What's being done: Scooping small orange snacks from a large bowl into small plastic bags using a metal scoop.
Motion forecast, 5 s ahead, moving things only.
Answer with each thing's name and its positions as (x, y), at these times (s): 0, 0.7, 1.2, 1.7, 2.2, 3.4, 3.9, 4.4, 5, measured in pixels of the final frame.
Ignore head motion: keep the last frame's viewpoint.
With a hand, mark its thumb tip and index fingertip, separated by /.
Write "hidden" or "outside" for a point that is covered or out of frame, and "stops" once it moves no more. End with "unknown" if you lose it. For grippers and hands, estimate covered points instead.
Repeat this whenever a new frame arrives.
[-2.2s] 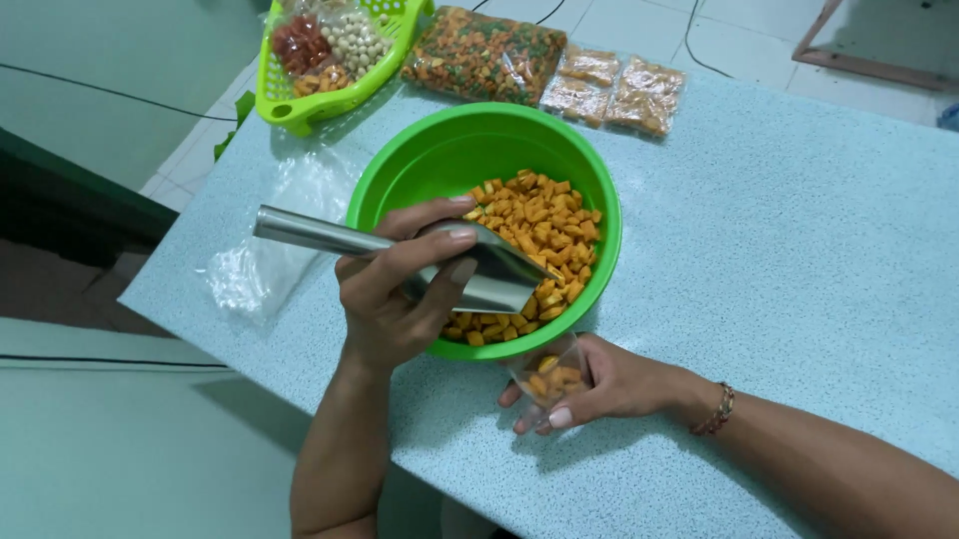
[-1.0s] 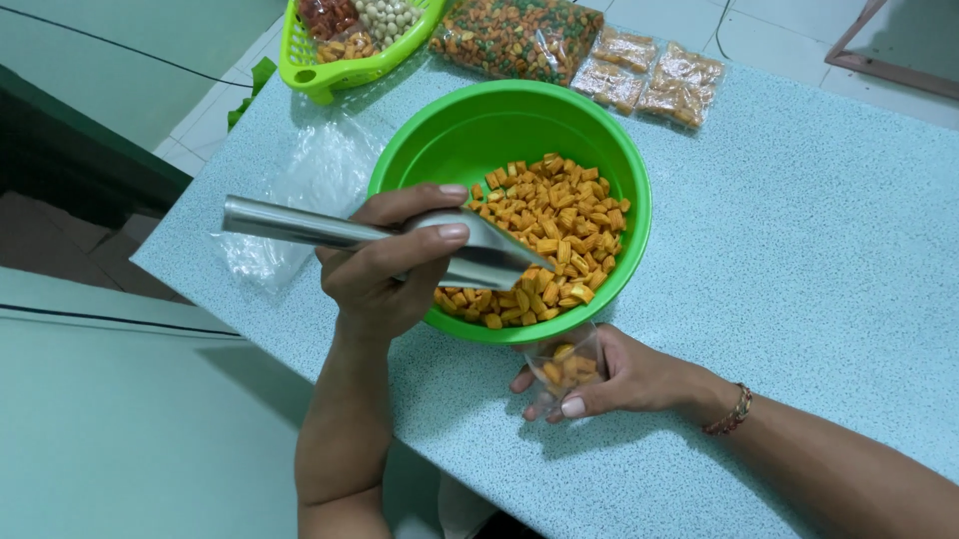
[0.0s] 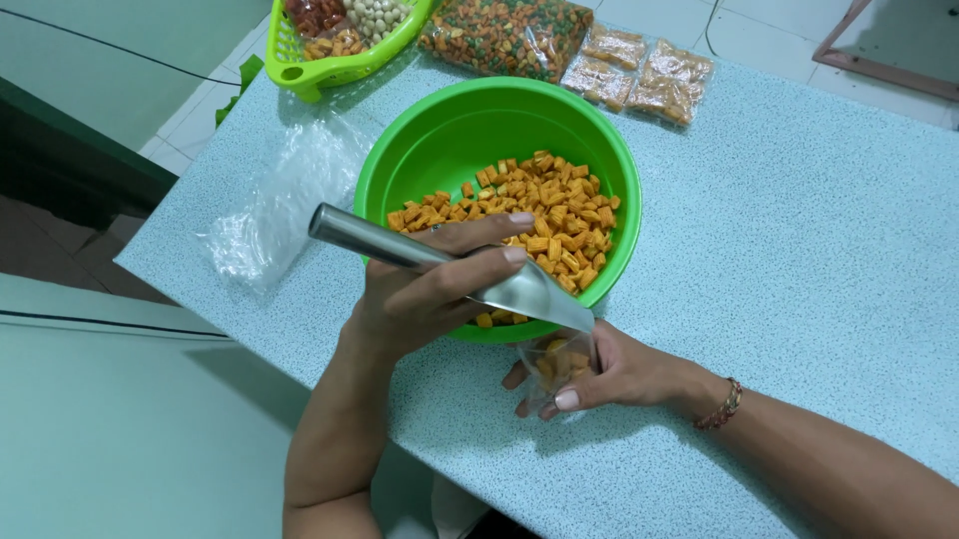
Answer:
metal scoop: (472, 273) (439, 269) (449, 242) (438, 251) (447, 269) (427, 239) (418, 224) (443, 236) (464, 269)
left hand: (517, 283)/(519, 258) (473, 270)/(460, 241) (505, 240)/(491, 211) (482, 232)/(482, 225) (485, 246)/(498, 242) (467, 214)/(471, 205) (433, 195)/(440, 177) (492, 229)/(469, 193) (510, 252)/(519, 231)
right hand: (557, 403)/(516, 344) (551, 412)/(523, 358) (560, 419)/(524, 376) (559, 418)/(516, 366) (556, 415)/(512, 358) (554, 415)/(510, 362) (555, 414)/(513, 360) stops

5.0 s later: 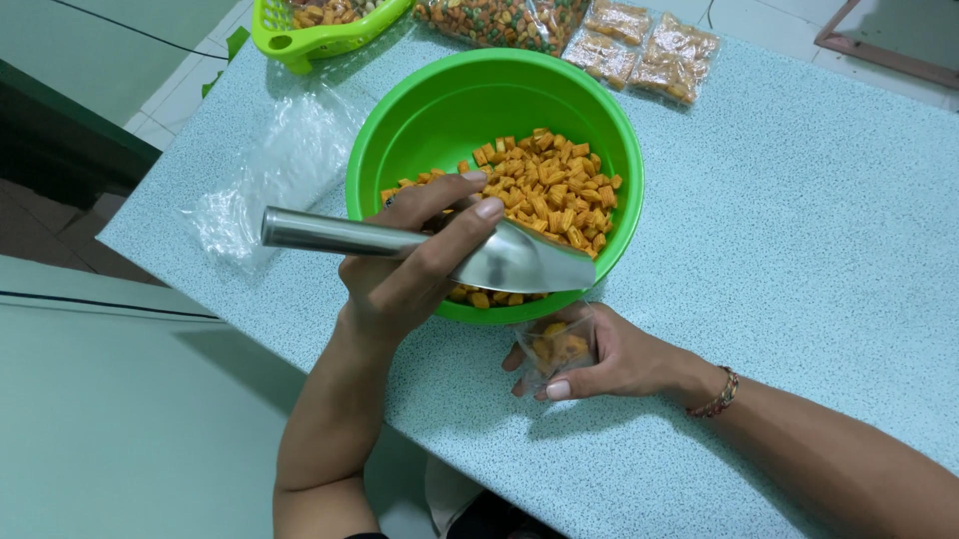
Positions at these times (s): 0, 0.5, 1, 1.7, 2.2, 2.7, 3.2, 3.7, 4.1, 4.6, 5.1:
metal scoop: (457, 252) (457, 272) (454, 261) (455, 255) (455, 261) (441, 260) (458, 238) (457, 240) (467, 252) (458, 251) (452, 258)
left hand: (505, 235)/(516, 212) (497, 251)/(516, 241) (503, 251)/(508, 224) (506, 262)/(500, 213) (511, 265)/(504, 223) (489, 257)/(487, 221) (518, 272)/(501, 188) (483, 302)/(497, 193) (493, 315)/(519, 218) (498, 307)/(511, 222) (490, 306)/(501, 233)
right hand: (551, 398)/(505, 339) (553, 398)/(504, 328) (552, 395)/(501, 333) (551, 395)/(501, 327) (557, 396)/(504, 319) (557, 397)/(505, 333) stops

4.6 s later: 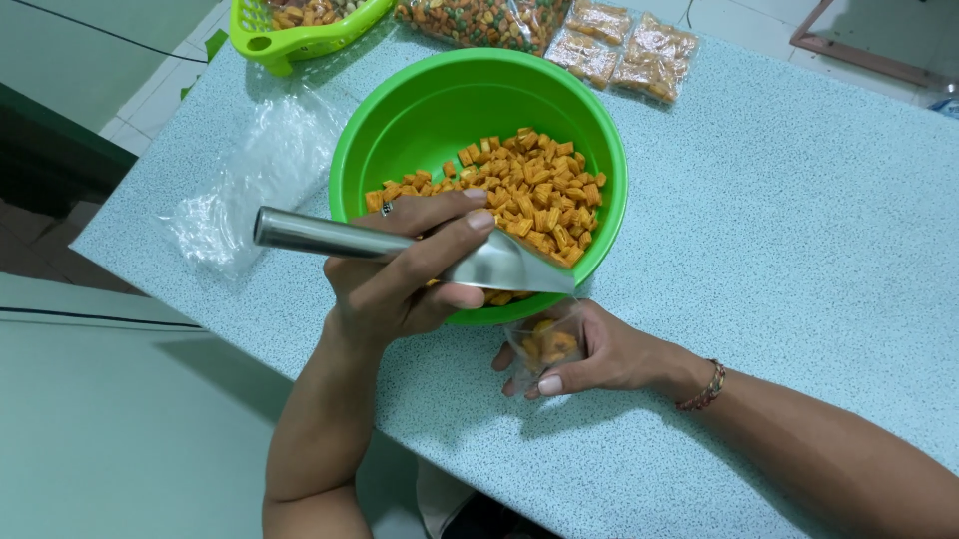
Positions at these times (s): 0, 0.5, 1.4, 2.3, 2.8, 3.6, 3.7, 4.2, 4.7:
metal scoop: (442, 255) (435, 262) (395, 258) (417, 231) (429, 246) (434, 207) (433, 208) (450, 232) (435, 181)
small clear plastic bag of orange snacks: (545, 344) (545, 344) (544, 347) (540, 349) (540, 353) (540, 350) (542, 356) (548, 348) (539, 363)
left hand: (483, 310)/(494, 224) (475, 309)/(484, 235) (421, 297)/(423, 225) (458, 266)/(456, 200) (480, 303)/(502, 241) (435, 166)/(451, 143) (424, 161)/(437, 138) (451, 217)/(461, 173) (447, 211)/(437, 131)
right hand: (543, 392)/(493, 336) (541, 394)/(489, 332) (537, 396)/(494, 345) (532, 405)/(491, 355) (534, 404)/(494, 357) (534, 402)/(495, 353) (535, 404)/(493, 352) (539, 399)/(490, 336) (537, 412)/(493, 360)

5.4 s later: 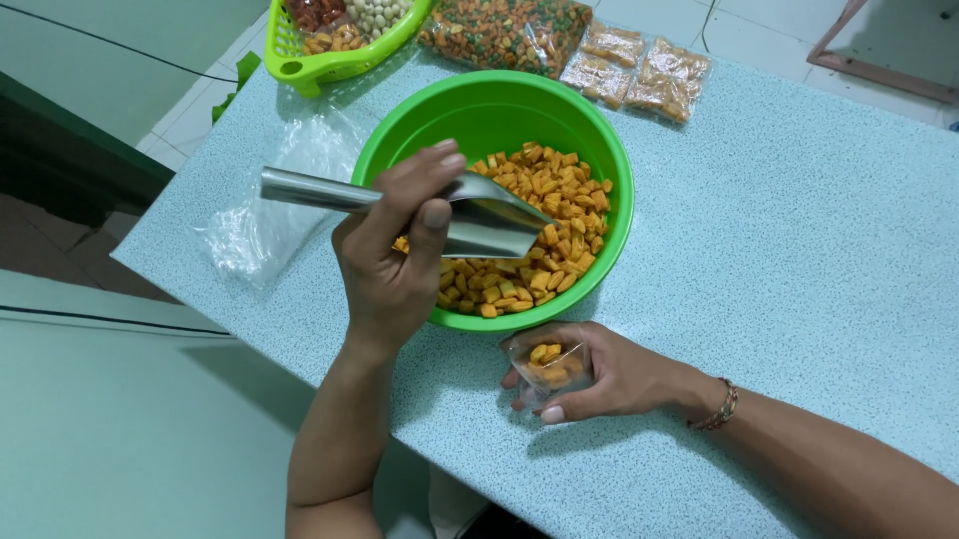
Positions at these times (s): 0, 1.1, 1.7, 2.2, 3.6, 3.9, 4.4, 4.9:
metal scoop: (437, 213) (428, 239) (426, 270) (425, 280) (481, 344) (431, 309) (417, 182) (406, 153)
left hand: (442, 209)/(465, 163) (445, 229)/(447, 197) (457, 295)/(456, 246) (473, 306)/(476, 265) (535, 381)/(534, 345) (482, 330)/(469, 287) (445, 177)/(444, 146) (437, 137)/(444, 107)
right hand: (547, 423)/(510, 379) (548, 411)/(505, 361) (548, 411)/(505, 356) (550, 412)/(507, 358) (545, 405)/(505, 351) stops

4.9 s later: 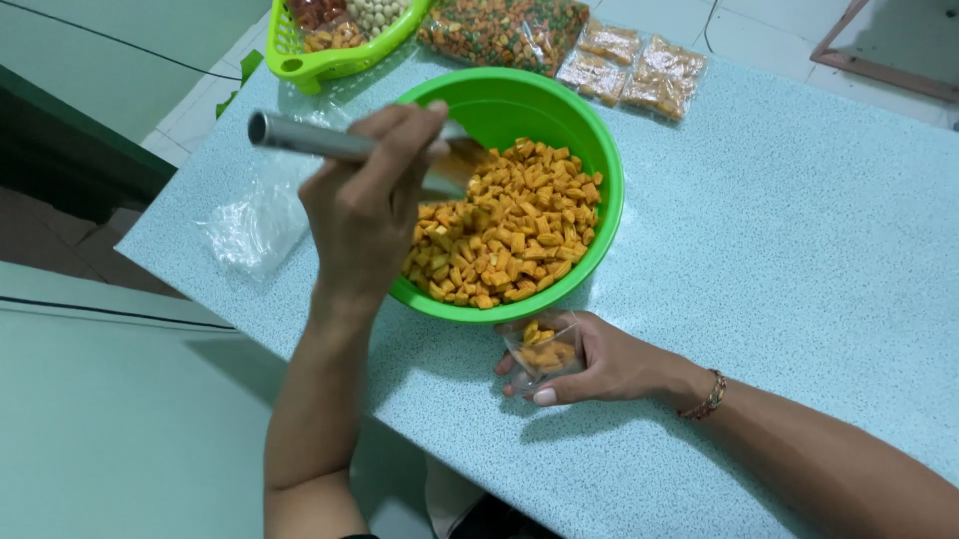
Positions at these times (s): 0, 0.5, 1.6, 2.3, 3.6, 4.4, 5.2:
metal scoop: (405, 153) (545, 113) (475, 118) (468, 109) (447, 162) (450, 163) (395, 185)
left hand: (435, 138)/(441, 109) (562, 117)/(558, 113) (502, 100)/(499, 108) (479, 71)/(485, 96) (474, 138)/(486, 134) (477, 130)/(488, 121) (413, 151)/(425, 142)

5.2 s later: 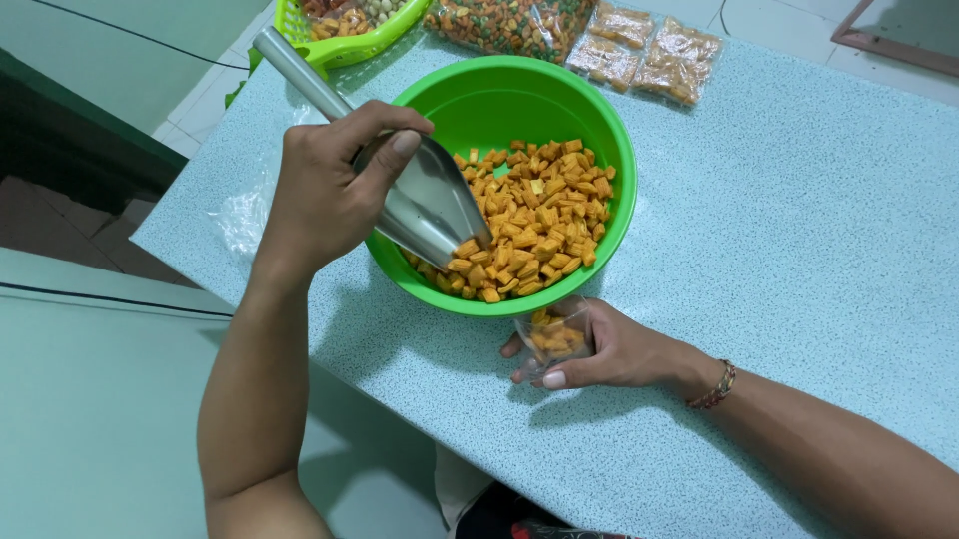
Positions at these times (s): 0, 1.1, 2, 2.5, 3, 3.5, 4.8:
metal scoop: (399, 174) (536, 151) (512, 159) (329, 178) (361, 220) (489, 224) (482, 251)
small clear plastic bag of orange snacks: (554, 338) (555, 337) (555, 339) (558, 341) (557, 337) (559, 333) (576, 332)
left hand: (417, 138)/(429, 129) (565, 112)/(573, 101) (534, 118)/(537, 116) (329, 147)/(313, 99) (376, 251)/(310, 177) (499, 244)/(496, 196) (483, 245)/(516, 238)
right hand: (545, 384)/(512, 330) (546, 384)/(513, 331) (545, 382)/(510, 329) (550, 384)/(511, 334) (552, 381)/(512, 331) (555, 372)/(511, 317) (582, 358)/(530, 315)

